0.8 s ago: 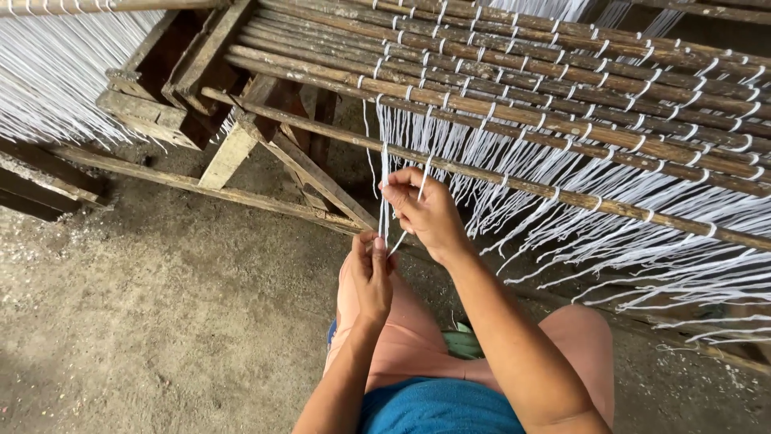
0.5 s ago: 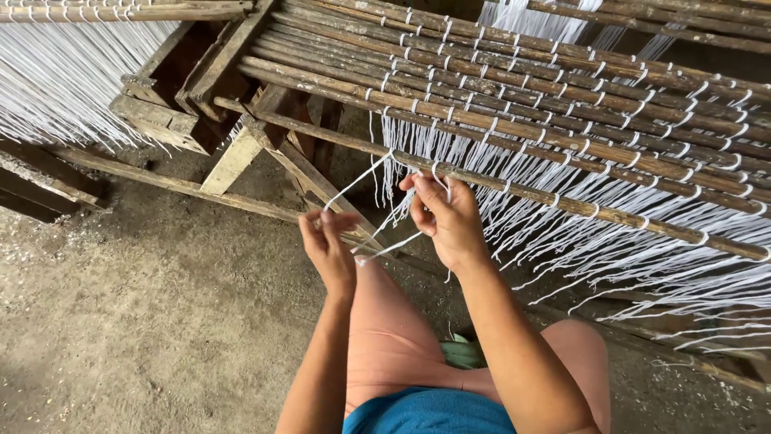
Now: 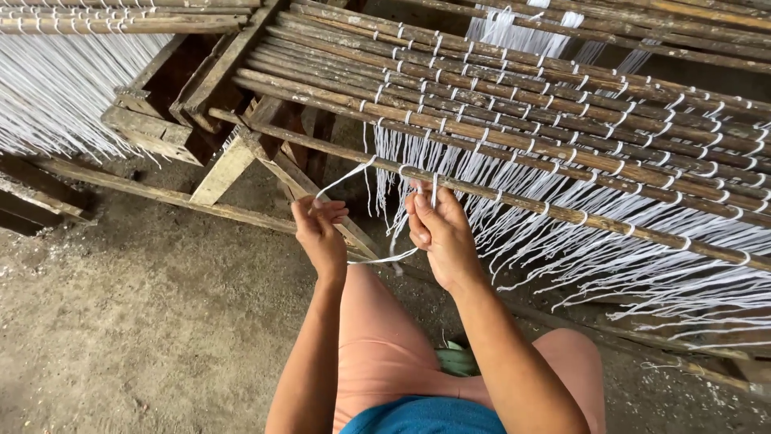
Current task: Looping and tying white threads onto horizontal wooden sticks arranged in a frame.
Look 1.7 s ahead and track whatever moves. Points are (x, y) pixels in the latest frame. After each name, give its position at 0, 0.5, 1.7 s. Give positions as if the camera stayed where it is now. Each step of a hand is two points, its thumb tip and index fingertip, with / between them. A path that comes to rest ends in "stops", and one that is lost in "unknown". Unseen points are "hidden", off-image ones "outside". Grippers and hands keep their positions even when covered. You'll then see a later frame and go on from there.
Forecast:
white thread loop: (400, 256) (403, 256) (425, 268)
left hand: (314, 202)/(318, 200) (340, 213)/(345, 211) (329, 227)/(342, 218)
right hand: (417, 194)/(411, 188) (452, 184)/(412, 192) (415, 314)/(423, 300)

